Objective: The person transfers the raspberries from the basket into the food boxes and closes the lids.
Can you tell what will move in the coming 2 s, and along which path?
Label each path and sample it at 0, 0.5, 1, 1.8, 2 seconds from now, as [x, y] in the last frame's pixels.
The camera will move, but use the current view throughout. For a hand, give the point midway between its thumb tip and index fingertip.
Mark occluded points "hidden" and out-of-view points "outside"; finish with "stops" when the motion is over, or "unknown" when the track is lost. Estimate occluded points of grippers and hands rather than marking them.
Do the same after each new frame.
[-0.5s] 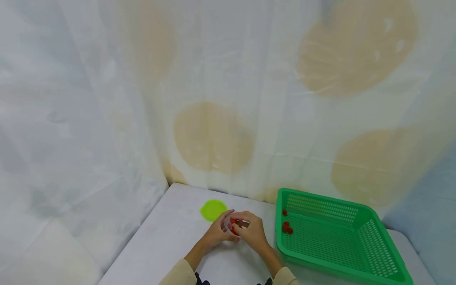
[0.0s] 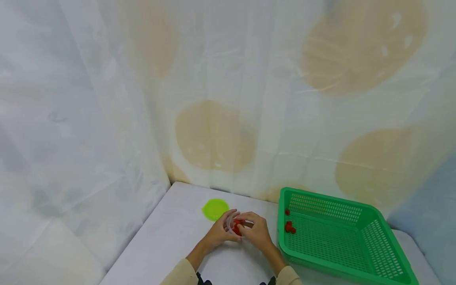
right hand: [238, 221] [238, 221] [239, 220] [266, 199] [279, 194]

